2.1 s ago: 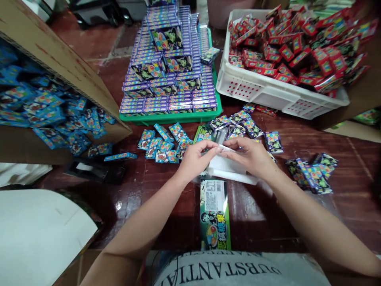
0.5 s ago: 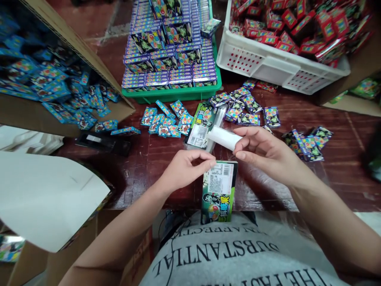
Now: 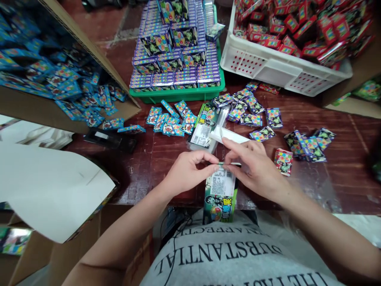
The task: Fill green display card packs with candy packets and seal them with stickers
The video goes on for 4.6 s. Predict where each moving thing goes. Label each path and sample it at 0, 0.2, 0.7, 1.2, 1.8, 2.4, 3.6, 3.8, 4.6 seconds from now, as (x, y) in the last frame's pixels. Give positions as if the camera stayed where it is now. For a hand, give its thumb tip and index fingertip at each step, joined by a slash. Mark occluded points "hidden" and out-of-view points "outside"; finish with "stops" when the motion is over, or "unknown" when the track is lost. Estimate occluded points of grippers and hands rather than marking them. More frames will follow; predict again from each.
green display card pack: (220, 194) (218, 194) (218, 154) (223, 191) (221, 191) (223, 190) (131, 169) (141, 175) (141, 175)
green display card pack: (205, 126) (205, 126) (205, 126) (205, 126) (205, 126) (205, 126) (212, 127) (210, 136) (202, 167)
left hand: (218, 168)/(219, 166) (218, 171)/(212, 163) (201, 166)/(193, 154) (218, 175)/(215, 160) (217, 164)/(216, 164) (220, 170)/(221, 164) (145, 177)/(133, 160) (169, 165)/(166, 155) (201, 181)/(205, 164)
right hand: (227, 166)/(223, 138) (226, 166)/(229, 134) (246, 156)/(269, 134) (238, 170)/(247, 146) (235, 166)/(246, 136) (244, 167)/(243, 153) (196, 158)/(196, 145) (204, 167)/(198, 164) (238, 162)/(243, 153)

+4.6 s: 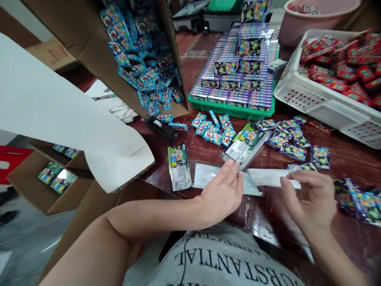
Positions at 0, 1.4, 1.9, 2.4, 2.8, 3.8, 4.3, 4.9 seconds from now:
curled white sticker sheet: (271, 178) (271, 178) (271, 178) (294, 162) (297, 156) (304, 141) stops
green display card pack: (225, 178) (237, 183) (236, 178) (245, 176) stops
blue candy packet: (228, 136) (228, 136) (228, 136) hidden hidden (282, 200) (280, 195) (280, 192)
red candy packet: (325, 204) (325, 204) (325, 204) (325, 204) (325, 204) (335, 202) (333, 214) (331, 217)
left hand: (236, 188)/(242, 174) (243, 191)/(245, 172) (236, 167)/(232, 164) (229, 143)/(243, 126) (250, 147)/(270, 149) (292, 219)/(317, 184) (291, 217)/(309, 181) (283, 211)/(318, 178)
right hand: (278, 184)/(289, 177) (248, 186)/(243, 184) (240, 168)/(240, 169) (270, 141)/(285, 129) unknown

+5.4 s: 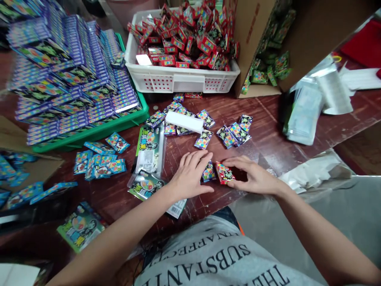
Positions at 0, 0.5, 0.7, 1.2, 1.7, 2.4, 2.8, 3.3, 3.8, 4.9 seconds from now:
green display card pack: (156, 193) (156, 193) (156, 193) (156, 193) (155, 201) (148, 213) (151, 210) (149, 206) (143, 209) (155, 208)
blue candy packet: (192, 172) (187, 170) (187, 170) (187, 170) (187, 170) (187, 170) (186, 176) (185, 184) (185, 183) (182, 190)
purple candy packet: (208, 172) (204, 170) (203, 170) (200, 168) (200, 168) (200, 168) (199, 175) (199, 181) (199, 181) (195, 187)
red candy packet: (224, 173) (222, 170) (216, 170) (216, 170) (216, 170) (210, 171) hidden hidden hidden hidden
green candy packet: hidden hidden hidden (273, 77) (236, 166) (227, 170) (221, 173) stops
left hand: (213, 188)/(213, 153) (215, 169)/(229, 155) (226, 178)/(230, 164) (196, 184)/(194, 151) (151, 210)/(175, 194) (159, 225)/(153, 191) (165, 218)/(157, 188) (169, 192)/(164, 181) (171, 193)/(168, 189) (172, 217)/(163, 186)
right hand: (229, 181)/(223, 160) (227, 158)/(233, 162) (254, 92)/(261, 82) (263, 91)/(276, 74) (241, 176)/(240, 149) (203, 180)/(206, 151) (190, 191)/(180, 169) (191, 197)/(180, 179) (192, 198)/(180, 179) (191, 208)/(172, 178)

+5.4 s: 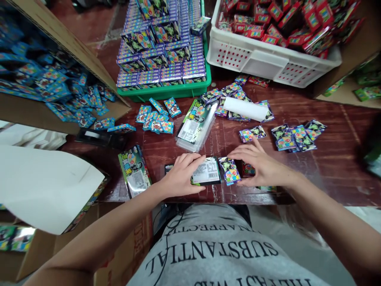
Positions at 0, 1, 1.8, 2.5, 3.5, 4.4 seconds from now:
green display card pack: (193, 172) (200, 170) (207, 170) (202, 171) (219, 159) (218, 178)
red candy packet: (248, 169) (236, 172) (241, 173) hidden hidden hidden
green candy packet: (268, 187) (268, 187) (264, 173) (261, 165) (230, 128) hidden
left hand: (202, 188)/(208, 157) (209, 185)/(220, 159) (216, 185)/(225, 156) (214, 185)/(221, 157) (229, 159)/(210, 131) (207, 145)/(209, 138)
right hand: (237, 185)/(228, 160) (245, 186)/(234, 161) (242, 188)/(236, 160) (269, 183)/(261, 159) (234, 149)/(239, 124) (225, 152)/(222, 147)

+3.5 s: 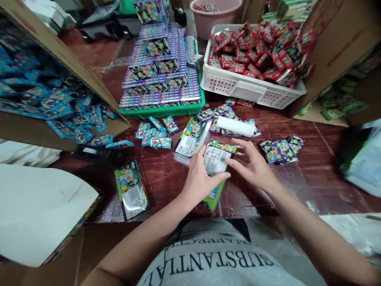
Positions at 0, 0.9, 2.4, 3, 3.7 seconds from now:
curled white sticker sheet: (236, 126) (236, 126) (231, 127) (218, 131) outside
green display card pack: (215, 173) (216, 192) stops
left hand: (225, 173)/(206, 147) (204, 160)/(205, 153) (214, 143)/(212, 126) (205, 131)/(205, 131) (220, 139)/(215, 138)
right hand: (229, 163)/(231, 141) (221, 166)/(218, 161) (241, 125)/(240, 118) (232, 130)/(232, 130) outside

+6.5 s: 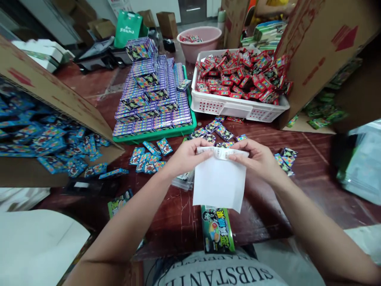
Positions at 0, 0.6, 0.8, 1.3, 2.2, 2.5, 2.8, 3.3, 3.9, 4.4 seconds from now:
green display card pack: (217, 225) (217, 225) (217, 225) (217, 225) (217, 225) (217, 225) (217, 225) (217, 221) (218, 232) (199, 180)
white sticker sheet: (220, 178) (208, 167) (208, 161) (213, 167) (218, 156) (219, 154) (219, 153) (212, 161) stops
left hand: (215, 155)/(213, 150) (202, 145)/(199, 149) (207, 149)/(204, 145) (206, 144)/(203, 150) (211, 136)/(211, 138) (215, 135)/(213, 138) (215, 133)/(211, 134) (207, 192)/(207, 189) (211, 203)/(210, 199) (176, 196)/(162, 177)
right hand: (231, 156)/(232, 152) (221, 147)/(223, 149) (221, 150)/(223, 148) (222, 145)/(225, 152) (245, 140)/(241, 138) (240, 133)/(238, 128) (236, 140)/(238, 120) (224, 184)/(219, 165) (218, 201)/(210, 179) (235, 195)/(249, 172)

